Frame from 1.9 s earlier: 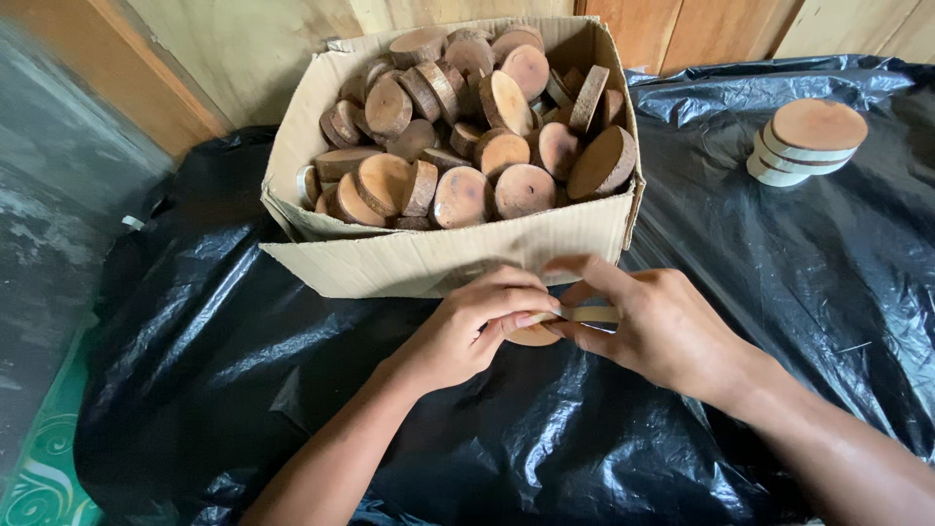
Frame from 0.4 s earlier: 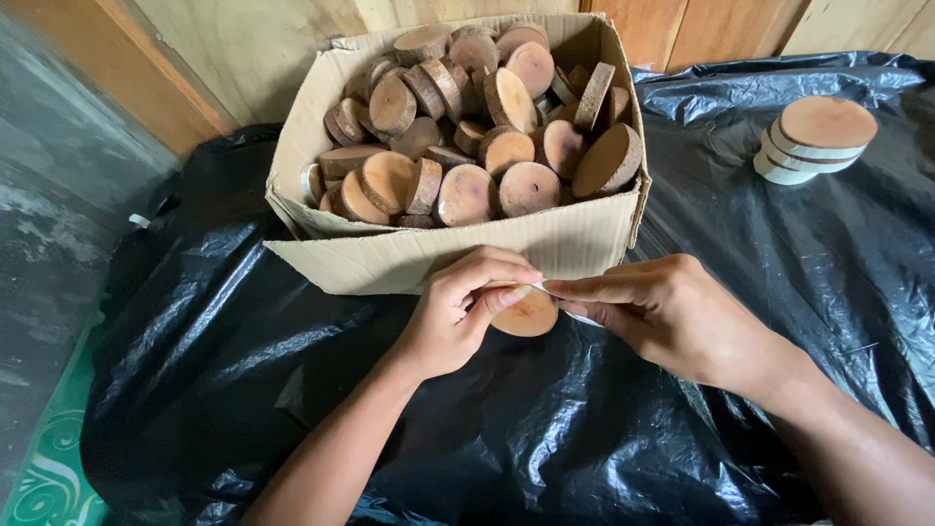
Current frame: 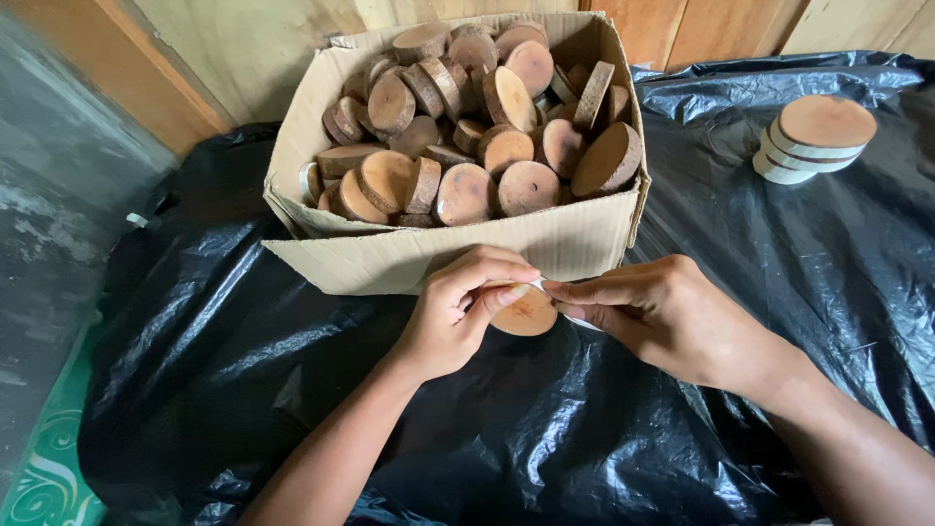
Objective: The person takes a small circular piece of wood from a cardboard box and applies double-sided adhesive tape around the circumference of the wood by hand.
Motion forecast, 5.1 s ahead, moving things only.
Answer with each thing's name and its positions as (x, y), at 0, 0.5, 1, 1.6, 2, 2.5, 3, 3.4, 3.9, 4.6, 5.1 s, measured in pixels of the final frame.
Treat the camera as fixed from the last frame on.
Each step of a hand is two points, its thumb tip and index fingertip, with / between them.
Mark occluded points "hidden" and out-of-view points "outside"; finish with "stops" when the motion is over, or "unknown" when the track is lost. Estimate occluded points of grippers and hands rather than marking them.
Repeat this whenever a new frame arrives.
left hand: (519, 287)/(535, 279) (518, 286)/(531, 278) (520, 290)/(533, 277) (541, 321)/(552, 308) (526, 308)/(548, 302) (536, 311)/(547, 289) (528, 301)/(536, 283) stops
right hand: (575, 324)/(551, 297) (571, 323)/(548, 299) (559, 319)/(546, 267) (565, 328)/(543, 301) (562, 333)/(559, 291) (574, 305)/(554, 288) (571, 311)/(550, 288) (571, 313)/(550, 297) (569, 323)/(547, 302) (569, 320)/(543, 297) (556, 330)/(553, 277)

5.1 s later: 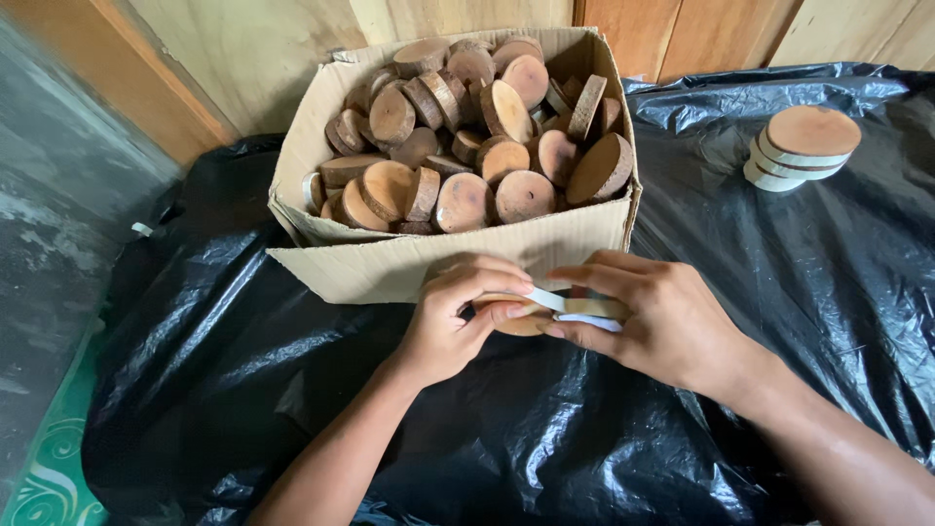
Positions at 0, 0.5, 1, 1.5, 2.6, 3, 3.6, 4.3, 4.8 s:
left hand: (527, 303)/(530, 292) (535, 319)/(543, 304) (532, 302)/(544, 288) (526, 296)/(535, 283) (511, 283)/(523, 275) (513, 284)/(523, 277) (514, 288)/(524, 278) (520, 293)/(526, 280) (537, 312)/(553, 300)
right hand: (553, 334)/(549, 282) (559, 335)/(546, 304) (558, 319)/(544, 289) (554, 306)/(535, 282) (566, 303)/(539, 292) (567, 307)/(543, 299) (567, 306)/(537, 302) (556, 321)/(542, 291) (559, 332)/(540, 302)

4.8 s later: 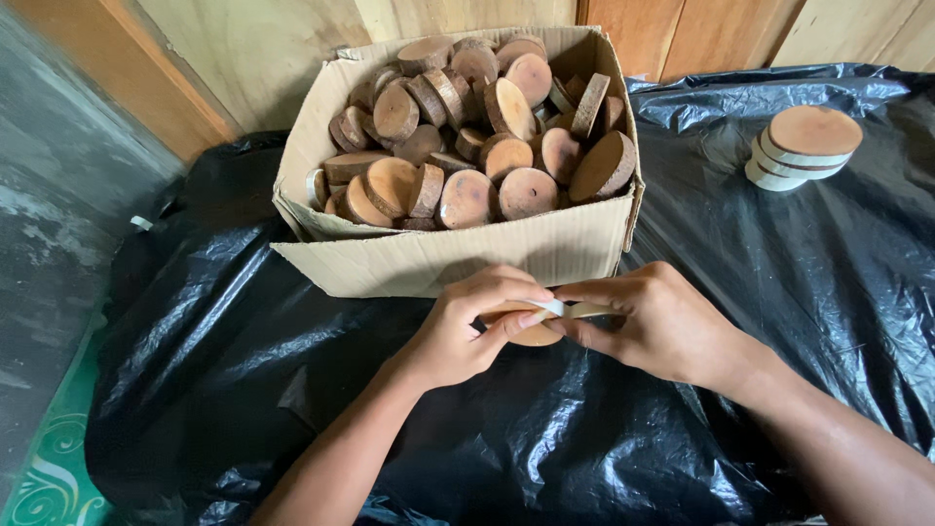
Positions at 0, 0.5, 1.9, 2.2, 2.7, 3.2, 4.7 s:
left hand: (539, 309)/(555, 296) (539, 305)/(552, 299) (523, 293)/(534, 280) (524, 293)/(535, 280) (527, 293)/(540, 283) (545, 319)/(548, 296) (528, 295)/(549, 292)
right hand: (561, 328)/(542, 298) (559, 316)/(545, 290) (566, 296)/(553, 312) (569, 295)/(554, 306) (563, 309)/(547, 294) (563, 329)/(545, 307) (565, 297)/(546, 292)

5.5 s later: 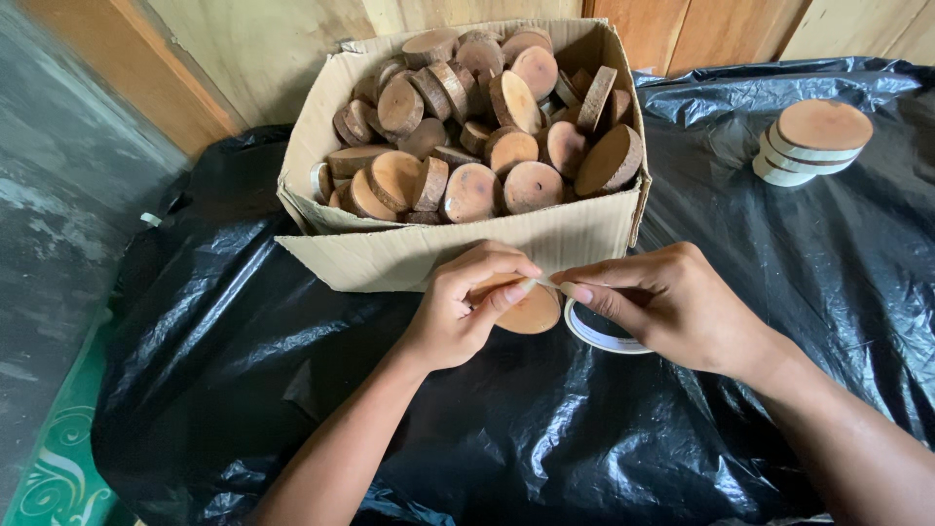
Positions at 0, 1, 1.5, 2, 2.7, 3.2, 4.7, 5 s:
roll of double-sided tape: (609, 319) (609, 319) (605, 314) (603, 300) (600, 300) (599, 295) (607, 311) (608, 297)
left hand: (524, 282)/(540, 276) (525, 285)/(539, 276) (527, 283)/(540, 274) (534, 291)/(547, 281) (541, 307)/(564, 303) (521, 285)/(544, 281) (518, 279)/(535, 273) (517, 278)/(535, 271)
right hand: (573, 288)/(554, 281) (573, 294)/(551, 291) (572, 297)/(552, 294) (561, 317)/(554, 296) (573, 320)/(560, 299) (568, 296)/(548, 275) (574, 296)/(547, 291) (583, 290)/(553, 280)

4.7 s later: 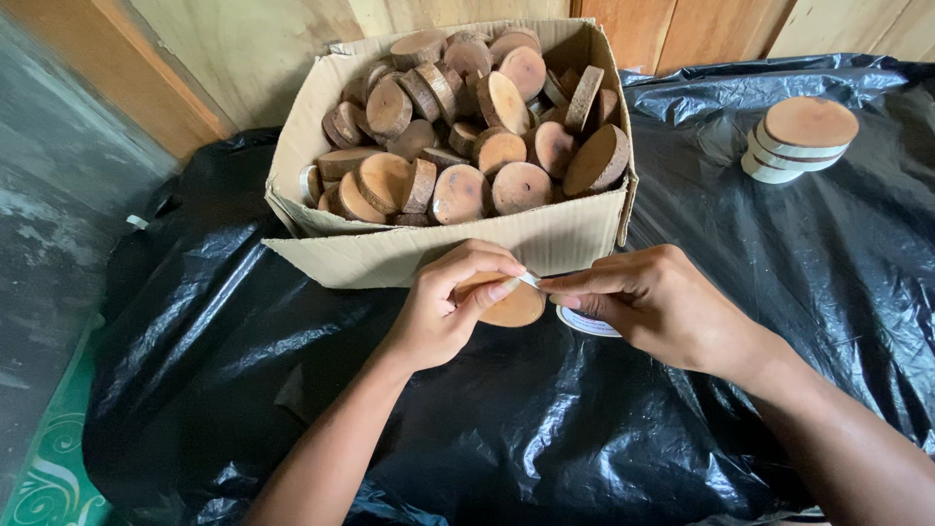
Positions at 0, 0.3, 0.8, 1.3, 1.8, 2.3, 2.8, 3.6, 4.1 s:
roll of double-sided tape: (596, 310) (597, 296) (599, 290) (596, 295) (592, 297) (590, 303) (589, 304) (587, 305) (596, 309)
left hand: (507, 279)/(525, 273) (507, 278)/(525, 271) (512, 280)/(528, 268) (509, 279)/(524, 267) (505, 276)/(524, 262) (505, 277)/(522, 269) (501, 279)/(519, 248) (502, 277)/(518, 271) (511, 285)/(530, 276)
right hand: (563, 296)/(536, 291) (572, 289)/(542, 280) (579, 289)/(550, 283) (571, 293)/(540, 288) (565, 299)/(534, 290) (563, 304)/(533, 290) (562, 303)/(534, 289) (559, 305)/(532, 291) (557, 321)/(544, 271)

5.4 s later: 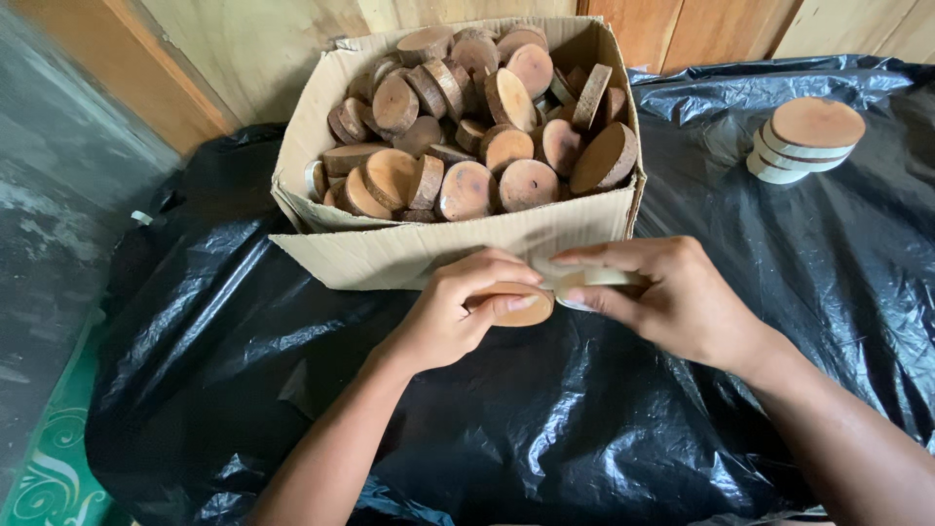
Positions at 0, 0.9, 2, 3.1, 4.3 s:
roll of double-sided tape: (598, 288) (614, 316) (602, 303) stops
left hand: (523, 293)/(543, 279) (522, 303)/(541, 286) (516, 288)/(524, 269) (517, 288)/(528, 268) (530, 296)/(531, 279)
right hand: (572, 305)/(556, 268) (580, 321)/(554, 288) (572, 310)/(554, 282) (568, 310)/(548, 287) (559, 329)/(552, 277)

